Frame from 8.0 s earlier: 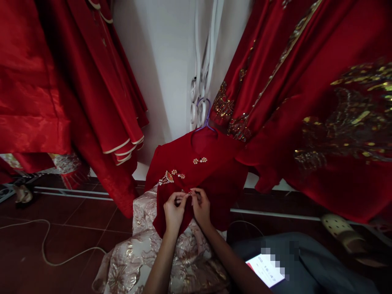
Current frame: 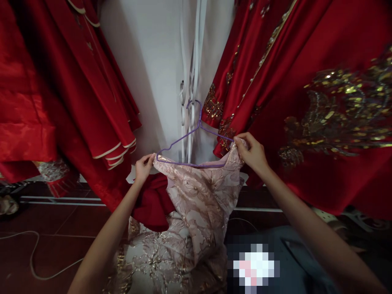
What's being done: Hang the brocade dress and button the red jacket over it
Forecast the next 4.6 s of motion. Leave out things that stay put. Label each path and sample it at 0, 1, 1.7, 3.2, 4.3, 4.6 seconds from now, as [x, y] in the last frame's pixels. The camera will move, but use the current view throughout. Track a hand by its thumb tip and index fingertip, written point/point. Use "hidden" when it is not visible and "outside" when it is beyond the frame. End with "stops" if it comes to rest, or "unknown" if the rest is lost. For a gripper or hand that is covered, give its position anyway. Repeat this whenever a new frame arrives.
red jacket: [153, 201] [153, 201] [156, 191] [167, 189] [168, 181] [172, 178]
left hand: [154, 157]/[155, 156] [166, 148]/[168, 145] [157, 141]/[157, 144] [174, 137]/[176, 142] [177, 143]/[175, 147] [174, 151]/[176, 148]
right hand: [237, 140]/[235, 140] [234, 143]/[234, 144] [234, 143]/[233, 145] [193, 161]/[187, 164] [258, 141]/[253, 138] [248, 148]/[249, 144]

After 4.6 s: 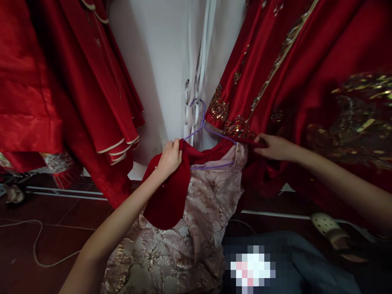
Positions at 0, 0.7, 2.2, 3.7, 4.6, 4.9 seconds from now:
red jacket: [178, 178] [192, 169] [199, 169] stops
purple wire hanger: [204, 140] [203, 126] stops
left hand: [179, 150]/[181, 147] [157, 152]/[159, 145] [195, 173]/[193, 171] [203, 172]/[203, 173] [186, 188]/[191, 180] [176, 186]/[174, 178]
right hand: [255, 151]/[256, 146] [221, 169]/[216, 158] [202, 171]/[201, 164] [205, 170]/[204, 160] [210, 203]/[216, 192] unknown

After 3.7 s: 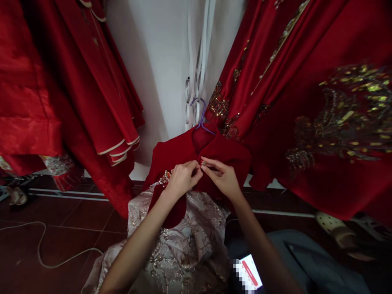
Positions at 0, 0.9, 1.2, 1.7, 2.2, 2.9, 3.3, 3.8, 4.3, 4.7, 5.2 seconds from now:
left hand: [201, 171]/[201, 172] [186, 188]/[191, 180] [175, 186]/[173, 178] [196, 196]/[195, 198] [189, 189]/[189, 191] [178, 186]/[174, 180] [176, 184]/[171, 177] [173, 180]/[171, 174] [174, 178]/[172, 174] [173, 179]/[173, 175] [174, 195]/[175, 191]
right hand: [204, 169]/[203, 159] [210, 202]/[216, 191] unknown

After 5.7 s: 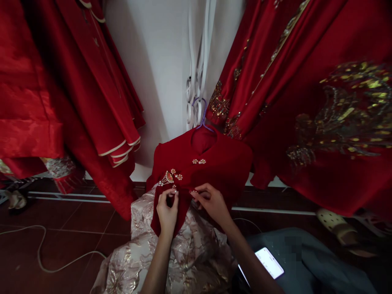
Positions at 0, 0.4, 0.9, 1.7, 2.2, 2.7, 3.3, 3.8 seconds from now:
left hand: [177, 196]/[175, 191] [176, 191]/[175, 188] [177, 193]/[176, 187] [177, 194]/[177, 190] [169, 194]/[167, 189] [179, 194]/[177, 190] stops
right hand: [193, 193]/[195, 192] [182, 190]/[180, 187] [183, 191]/[183, 189] [183, 192]/[182, 191] [184, 200]/[182, 200] [185, 193]/[186, 189] [186, 193]/[184, 190] [183, 197]/[184, 189]

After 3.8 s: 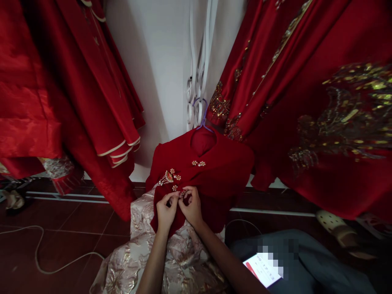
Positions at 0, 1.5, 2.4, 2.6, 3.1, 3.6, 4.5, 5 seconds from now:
red jacket: [200, 176] [203, 177] [208, 176] [206, 166] [183, 187] [161, 203] stops
pink brocade dress: [173, 249] [173, 249] [173, 249] [173, 249] [173, 249] [191, 226] [188, 230] [193, 230]
purple wire hanger: [203, 126] [203, 126] [203, 126] [203, 126] [203, 126] [203, 126] [203, 126] [209, 143]
left hand: [178, 196]/[179, 194] [202, 165]/[201, 163] [183, 154]/[184, 147] [164, 148]/[166, 132] [149, 158]/[152, 158] [167, 153]/[165, 143] [174, 165]/[174, 164] [206, 175]/[208, 175]
right hand: [183, 199]/[184, 190] [191, 199]/[195, 200] [200, 152]/[214, 146] [218, 152]/[222, 159] [247, 157]/[248, 163] [247, 150]/[242, 149] [242, 191]/[237, 183] [285, 157]/[279, 151]

